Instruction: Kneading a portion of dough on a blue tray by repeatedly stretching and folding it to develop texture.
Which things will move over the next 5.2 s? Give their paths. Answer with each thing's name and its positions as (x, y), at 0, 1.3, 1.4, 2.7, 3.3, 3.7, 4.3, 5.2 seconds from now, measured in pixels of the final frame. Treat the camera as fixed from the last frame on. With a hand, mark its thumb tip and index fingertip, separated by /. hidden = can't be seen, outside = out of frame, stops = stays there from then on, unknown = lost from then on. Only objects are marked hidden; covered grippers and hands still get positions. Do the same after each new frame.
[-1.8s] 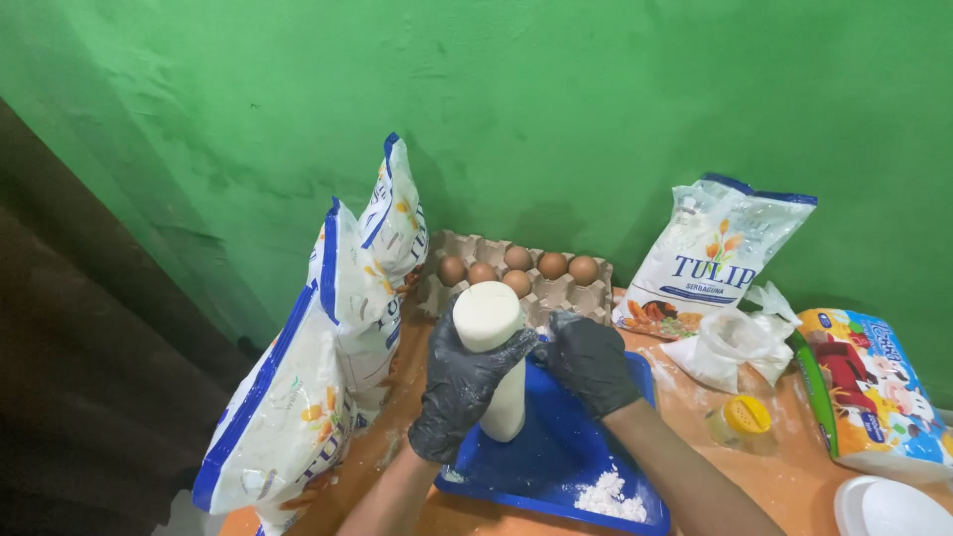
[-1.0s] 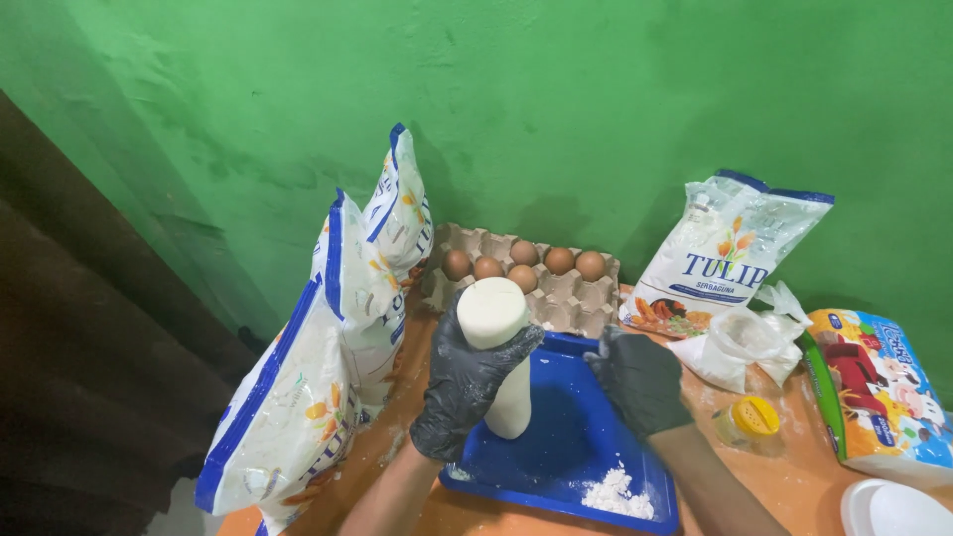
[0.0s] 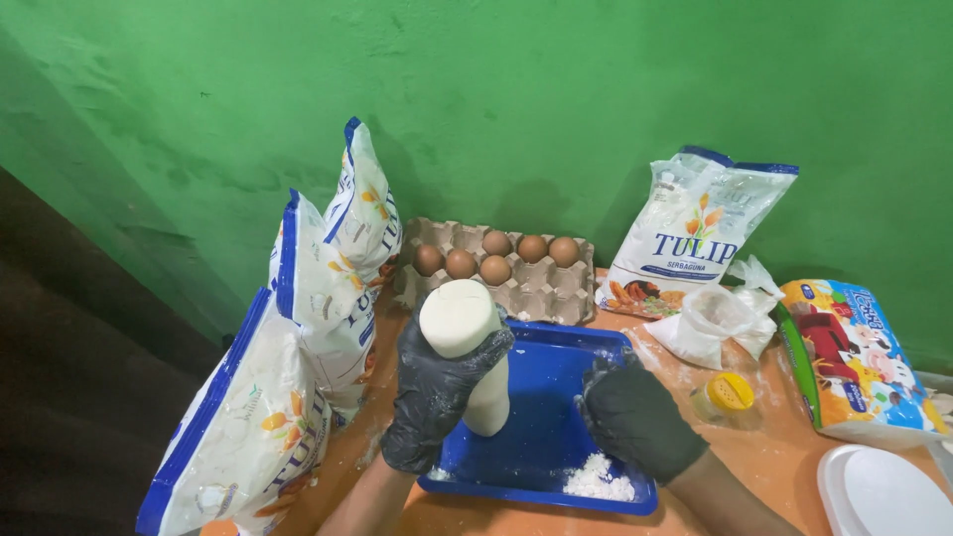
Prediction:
left hand: (505, 337)/(455, 292) (514, 347)/(467, 296) (509, 345)/(465, 295) (514, 345)/(467, 294) (514, 343)/(469, 299) (517, 347)/(470, 298) (531, 342)/(483, 302) (540, 338)/(485, 285)
right hand: (566, 392)/(563, 357) (528, 401)/(507, 369) (508, 396)/(501, 386) (495, 385)/(485, 379) (570, 422)/(588, 434) (583, 383)/(570, 358) (507, 450)/(517, 371) (534, 447)/(516, 416)

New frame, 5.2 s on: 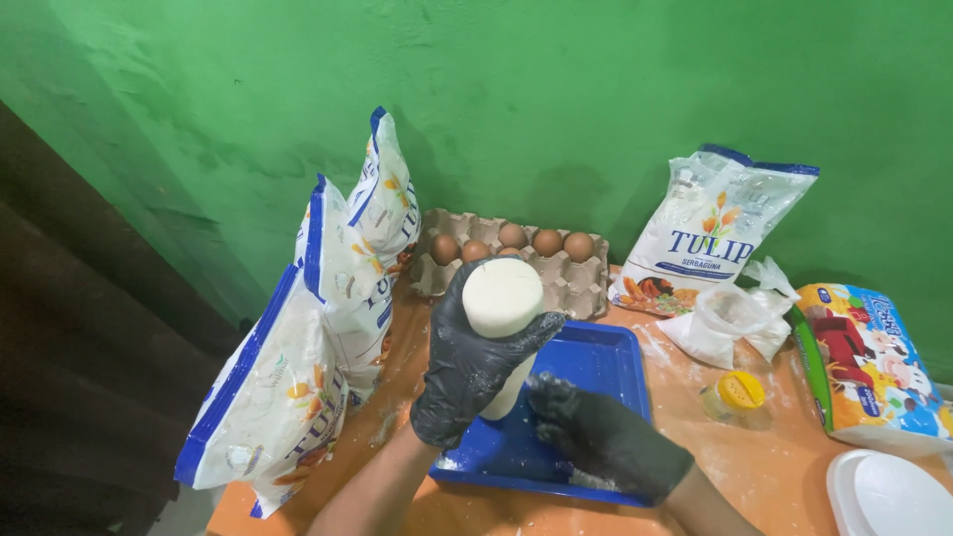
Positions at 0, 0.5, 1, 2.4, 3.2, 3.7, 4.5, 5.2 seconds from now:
white dough: (500, 337) (544, 313) (574, 337) (585, 324) (579, 334) (577, 355) (584, 307) (556, 339)
left hand: (557, 320)/(505, 267) (606, 290)/(558, 241) (640, 295)/(608, 250) (585, 413)/(593, 350) (573, 419)/(585, 371) (526, 390)/(533, 325) (599, 397)/(582, 310) (578, 394)/(578, 337)
right hand: (543, 433)/(526, 402) (541, 434)/(558, 425) (585, 305)/(579, 286) (563, 251)/(590, 226) (563, 256)/(587, 238) (657, 304)/(633, 298) (534, 301)/(578, 240) (537, 309)/(578, 257)

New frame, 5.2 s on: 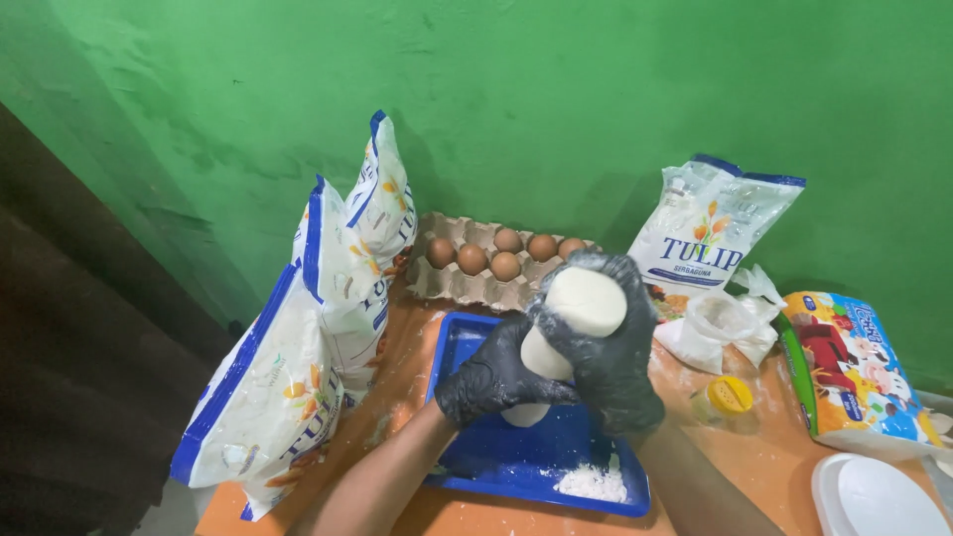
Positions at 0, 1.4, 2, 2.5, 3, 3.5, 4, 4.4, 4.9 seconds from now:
white dough: (555, 344) (591, 303) (571, 327) (565, 326) (609, 296) (609, 296) (616, 299) (603, 328) (581, 347)
left hand: (577, 399)/(576, 341) (576, 406)/(577, 347) (584, 406)/(582, 353) (562, 408)/(566, 354) (570, 398)/(578, 337) (575, 404)/(580, 353) (574, 413)/(588, 345) (522, 343)/(513, 288) (646, 312)/(633, 246)
right hand: (537, 313)/(578, 263) (597, 234)/(656, 168) (551, 272)/(584, 222) (517, 300)/(558, 235) (632, 224)/(681, 161) (633, 222)/(660, 163) (660, 203)/(679, 156) (724, 278)/(711, 263) (523, 351)/(532, 298)

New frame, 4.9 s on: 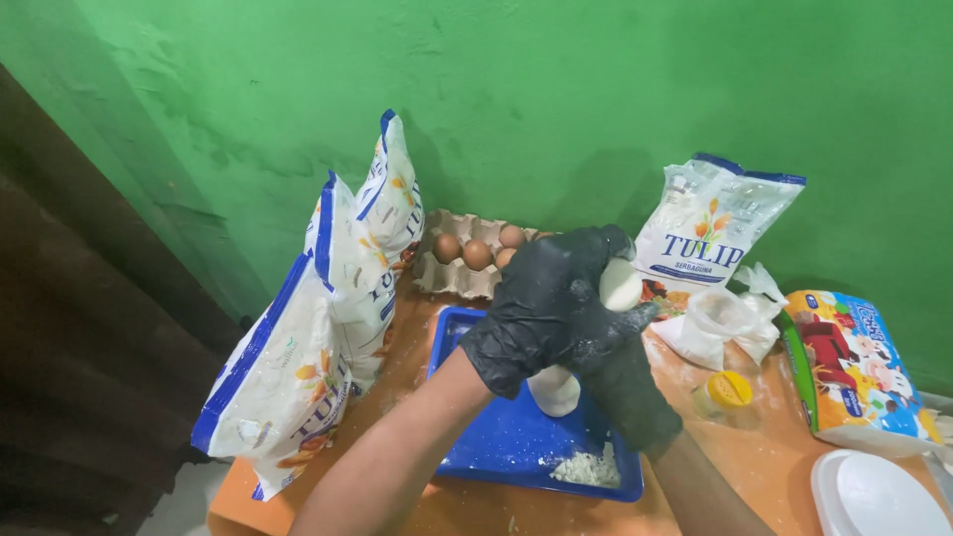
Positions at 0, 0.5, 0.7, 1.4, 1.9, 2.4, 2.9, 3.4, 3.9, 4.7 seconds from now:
white dough: (581, 342) (606, 299) (600, 319) (630, 317) (631, 317) (587, 339) (563, 380) (561, 383) (575, 356) (577, 365)
left hand: (643, 308)/(631, 244) (589, 393)/(587, 349) (577, 407)/(583, 367) (528, 412)/(543, 359) (525, 412)/(540, 369) (498, 373)/(494, 317) (494, 415)/(499, 359) (511, 408)/(499, 367) (508, 413)/(510, 364) (479, 397)/(480, 364)
right hand: (524, 346)/(534, 296) (625, 247)/(616, 219) (631, 238)/(616, 213) (771, 243)/(752, 231) (784, 235)/(775, 254) (717, 277)/(682, 270) (641, 336)/(637, 326) (617, 436)/(616, 352) (655, 368)/(660, 314) (684, 377)/(664, 338)

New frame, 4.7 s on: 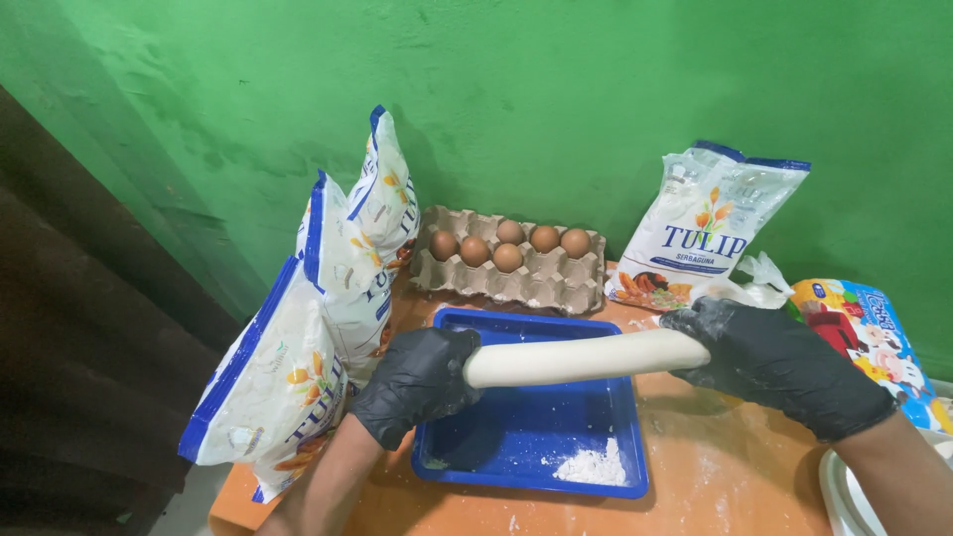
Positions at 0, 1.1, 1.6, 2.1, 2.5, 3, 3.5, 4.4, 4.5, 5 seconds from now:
white dough: (573, 359) (584, 372) (597, 381) (616, 385) (620, 386) (617, 388) (517, 385) (523, 389) (521, 387) (522, 372)
left hand: (475, 393)/(475, 360) (466, 391)/(467, 366) (469, 398)/(474, 374) (481, 395)/(483, 374) (476, 394)/(481, 374) (518, 418)/(518, 379) (491, 328)/(488, 347) (500, 418)/(506, 373) (506, 410)/(500, 373) (490, 388)/(502, 334)
right hand: (683, 369)/(662, 329) (704, 395)/(699, 344) (716, 405)/(710, 360) (751, 413)/(739, 364) (764, 417)/(744, 369) (694, 380)/(676, 304) (477, 365)/(481, 339) (527, 418)/(524, 383) (528, 415)/(516, 367) (548, 402)/(532, 338)

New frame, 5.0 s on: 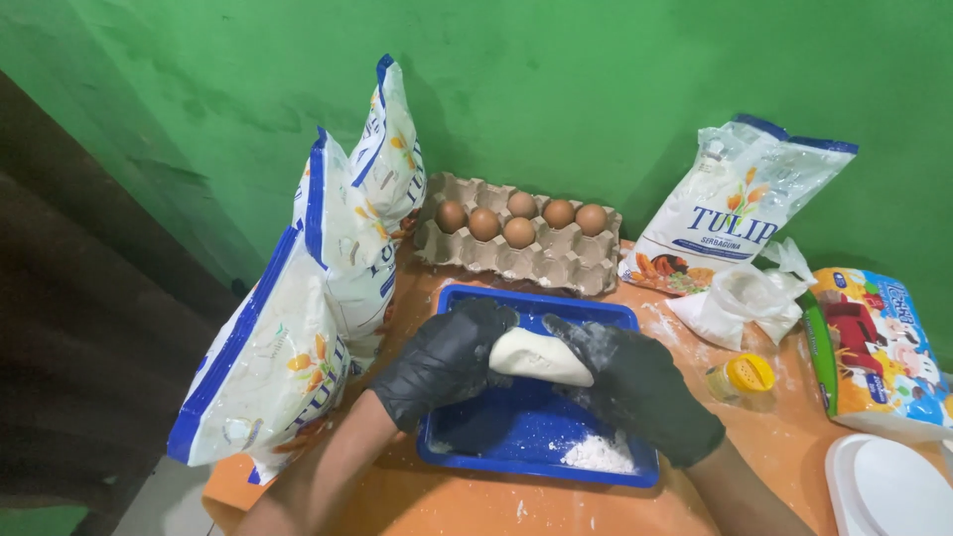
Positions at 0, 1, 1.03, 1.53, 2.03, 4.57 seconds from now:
white dough: (538, 357) (539, 376) (541, 381) (535, 390) (549, 393) (536, 368)
left hand: (504, 373)/(519, 318) (532, 383)/(509, 358) (539, 391)/(510, 364) (516, 386)/(509, 384) (526, 394)/(509, 382) (512, 487)/(499, 466)
right hand: (563, 389)/(549, 322) (534, 415)/(539, 342) (536, 421)/(540, 348) (564, 397)/(537, 373) (556, 415)/(552, 377) (434, 389)/(473, 357)

